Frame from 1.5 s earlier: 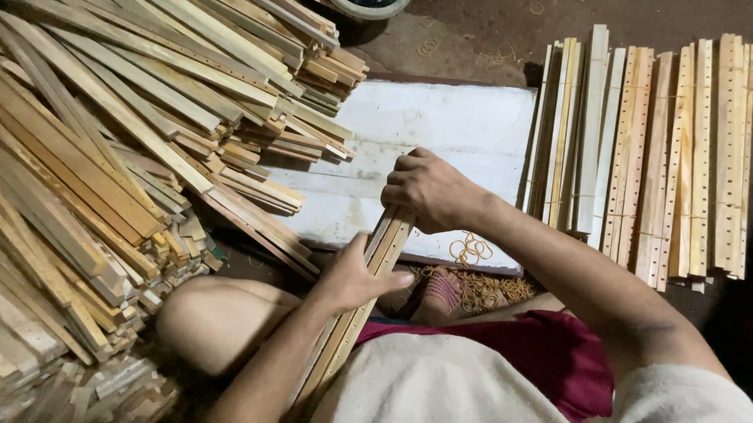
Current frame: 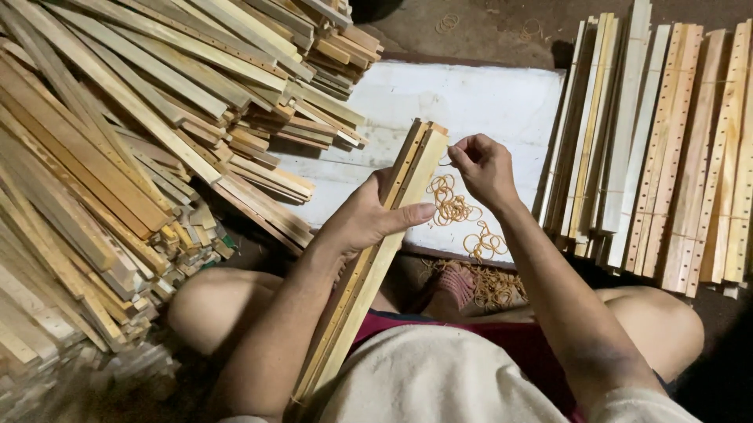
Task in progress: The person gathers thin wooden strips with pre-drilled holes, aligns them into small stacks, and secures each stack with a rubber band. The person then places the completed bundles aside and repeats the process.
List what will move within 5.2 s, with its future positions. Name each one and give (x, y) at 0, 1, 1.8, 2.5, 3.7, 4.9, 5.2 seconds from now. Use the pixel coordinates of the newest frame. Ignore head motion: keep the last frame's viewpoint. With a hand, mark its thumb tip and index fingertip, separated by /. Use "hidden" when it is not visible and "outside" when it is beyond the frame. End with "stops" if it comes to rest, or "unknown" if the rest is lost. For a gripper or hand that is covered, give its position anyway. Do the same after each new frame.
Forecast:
bundle of drilled wooden strips: (367, 264) (376, 268) (435, 203) (454, 125) (670, 130) hidden hidden
orange rubber band: (446, 161) (445, 157) (438, 65) outside hidden hidden hidden
left hand: (436, 208)/(413, 180) (456, 222)/(435, 204) (442, 245)/(432, 224) (459, 9)/outside (666, 192)/(639, 197) (189, 194)/(196, 180) (109, 249)/(109, 241)
right hand: (450, 149)/(452, 153) (455, 156)/(445, 174) (489, 85)/(464, 132) (460, 263)/(450, 244) (653, 183)/(654, 187) (204, 192)/(205, 189) (133, 235)/(147, 205)

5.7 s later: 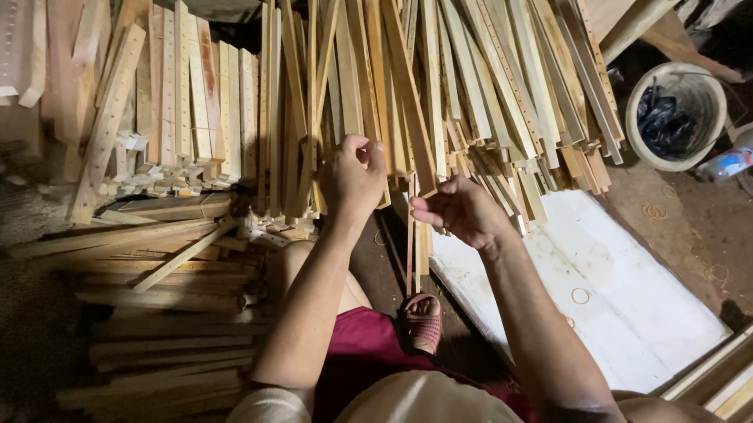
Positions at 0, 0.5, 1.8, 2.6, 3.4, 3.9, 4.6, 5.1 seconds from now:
bundle of drilled wooden strips: hidden (313, 88) (305, 125) (309, 125) (317, 127) (304, 135) (307, 131) (307, 141)
left hand: (381, 148)/(372, 151) (372, 161)/(347, 151) (309, 132)/(324, 147) (313, 132)/(329, 147) (318, 132)/(336, 148) (305, 138)/(323, 151) (301, 135)/(326, 148) (267, 141)/(323, 140)
right hand: (442, 184)/(431, 190) (432, 165)/(427, 171) (374, 199)/(387, 187) (426, 156)/(422, 162) (426, 152)/(437, 145) (341, 213)/(373, 191) (369, 191)/(382, 192) (380, 169)/(392, 166)

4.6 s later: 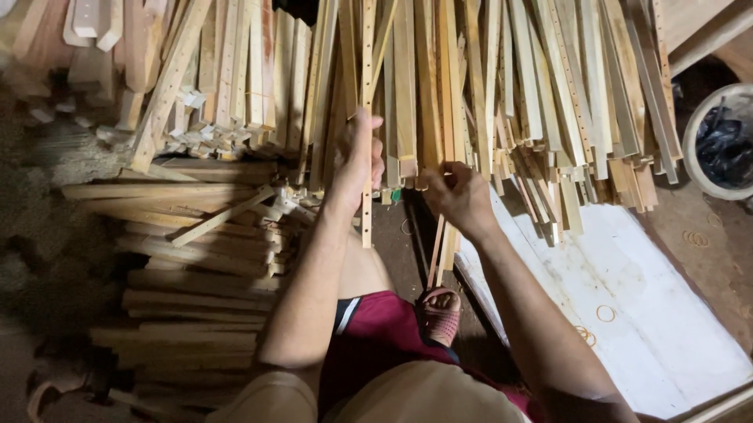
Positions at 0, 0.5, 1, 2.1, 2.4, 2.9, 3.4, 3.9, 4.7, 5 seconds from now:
bundle of drilled wooden strips: (367, 108) (364, 118) (353, 108) (385, 150) (335, 152) (303, 136) (299, 119) (326, 131) (376, 135) (366, 127)
left hand: (363, 112)/(382, 128) (328, 113)/(379, 120) (327, 114)/(369, 123) (399, 147)/(401, 163) (347, 136)/(365, 146) (322, 132)/(335, 151) (324, 134)/(310, 144) (357, 153)/(345, 150) (397, 134)/(383, 138) (395, 138)/(382, 129)
right hand: (418, 177)/(428, 180) (431, 157)/(441, 155) (403, 153)/(426, 154) (388, 279)/(375, 265) (357, 266)/(346, 268) (352, 149)/(363, 153) (346, 143)/(347, 145) (367, 111)/(363, 137) (404, 209)/(406, 206) (481, 159)/(498, 155)

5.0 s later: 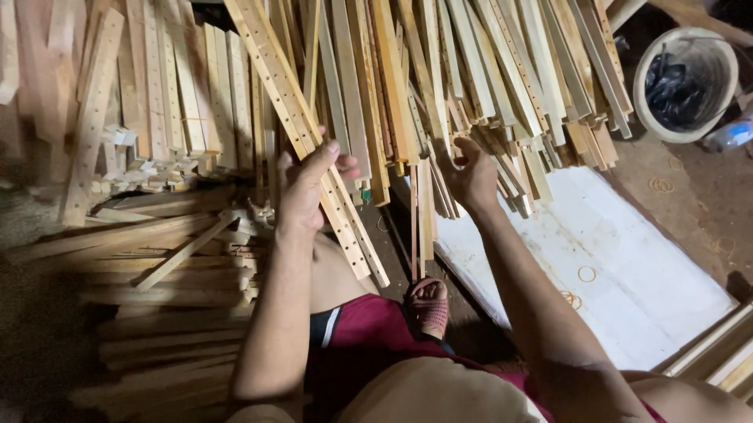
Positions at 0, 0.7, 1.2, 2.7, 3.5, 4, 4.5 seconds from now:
bundle of drilled wooden strips: (308, 139) (302, 125) (290, 132) (301, 139) (297, 151) (287, 152) (304, 144)
left hand: (338, 145)/(327, 137) (333, 122)/(322, 125) (323, 141)/(312, 140) (335, 151)/(332, 159) (326, 166)/(314, 155) (325, 163)/(320, 151) (337, 166)/(311, 156)
right hand: (436, 149)/(454, 141) (377, 234)/(375, 217) (409, 166)/(414, 183) (403, 181)/(401, 206) (386, 168)/(411, 144) (403, 157)/(423, 134) (401, 154)/(424, 136)

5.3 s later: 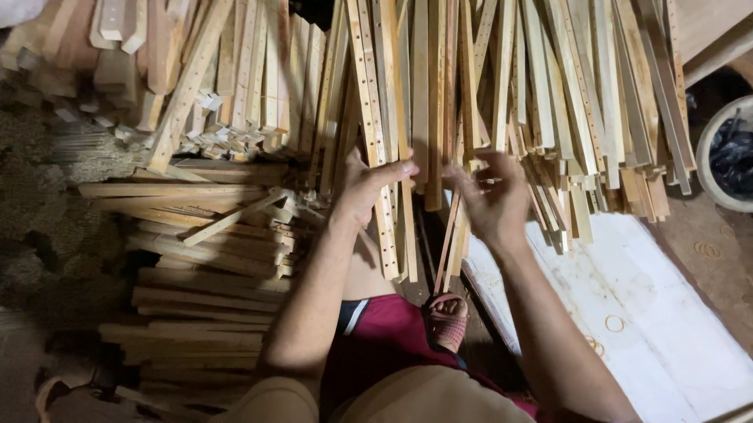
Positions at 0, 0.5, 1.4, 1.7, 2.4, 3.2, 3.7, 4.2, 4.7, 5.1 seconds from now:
bundle of drilled wooden strips: (382, 135) (400, 145) (385, 153) (378, 166) (364, 146) (364, 140) (370, 147) (387, 143) (514, 160) (625, 202)
left hand: (412, 169)/(381, 151) (416, 168)/(418, 161) (425, 161)/(428, 147) (380, 149)/(379, 131) (397, 155)/(396, 158) (396, 160)/(398, 163) (405, 163)/(404, 166) (418, 161)/(420, 160) (519, 207)/(500, 223) (630, 269)/(626, 269)
right hand: (450, 166)/(476, 150) (430, 201)/(434, 228) (399, 210)/(414, 231) (417, 210)/(426, 234) (420, 189)/(413, 205) (445, 164)/(450, 155) (489, 128)/(503, 131) (478, 197)/(478, 229) (509, 330)/(506, 329) (549, 367)/(595, 339)

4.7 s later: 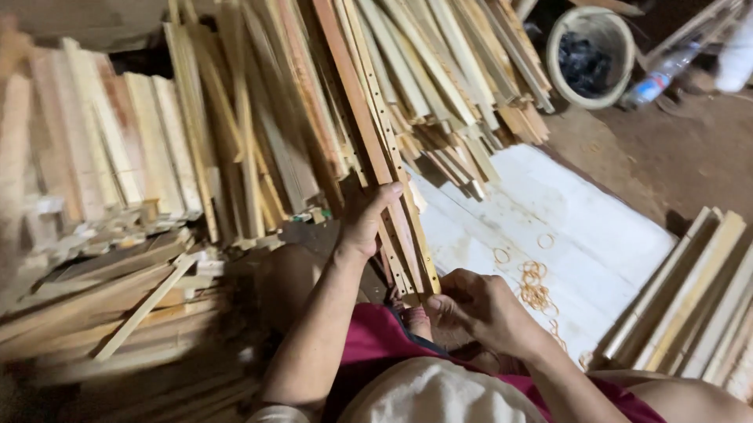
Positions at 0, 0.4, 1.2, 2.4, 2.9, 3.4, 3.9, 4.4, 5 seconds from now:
bundle of drilled wooden strips: (376, 147) (478, 149) (547, 176) (582, 200) (515, 330) (535, 295) (585, 278) (608, 290) (596, 298)
orange rubber band: hidden hidden hidden hidden hidden hidden (616, 251) (689, 272) (716, 269)
left hand: (400, 187)/(391, 208) (505, 206)/(505, 207) (580, 205)/(545, 203) (653, 153)/(643, 141) (579, 344)/(562, 322) (588, 288)/(579, 273) (660, 272)/(632, 253) (710, 279)/(679, 271) (689, 296)/(672, 286)
right hand: (434, 304)/(433, 302) (480, 320)/(514, 274) (528, 312)/(567, 269) (519, 332)/(501, 302) (621, 252)/(613, 268) (547, 269)/(550, 262) (625, 251)/(624, 255) (688, 270)/(675, 281) (737, 285)/(709, 270)

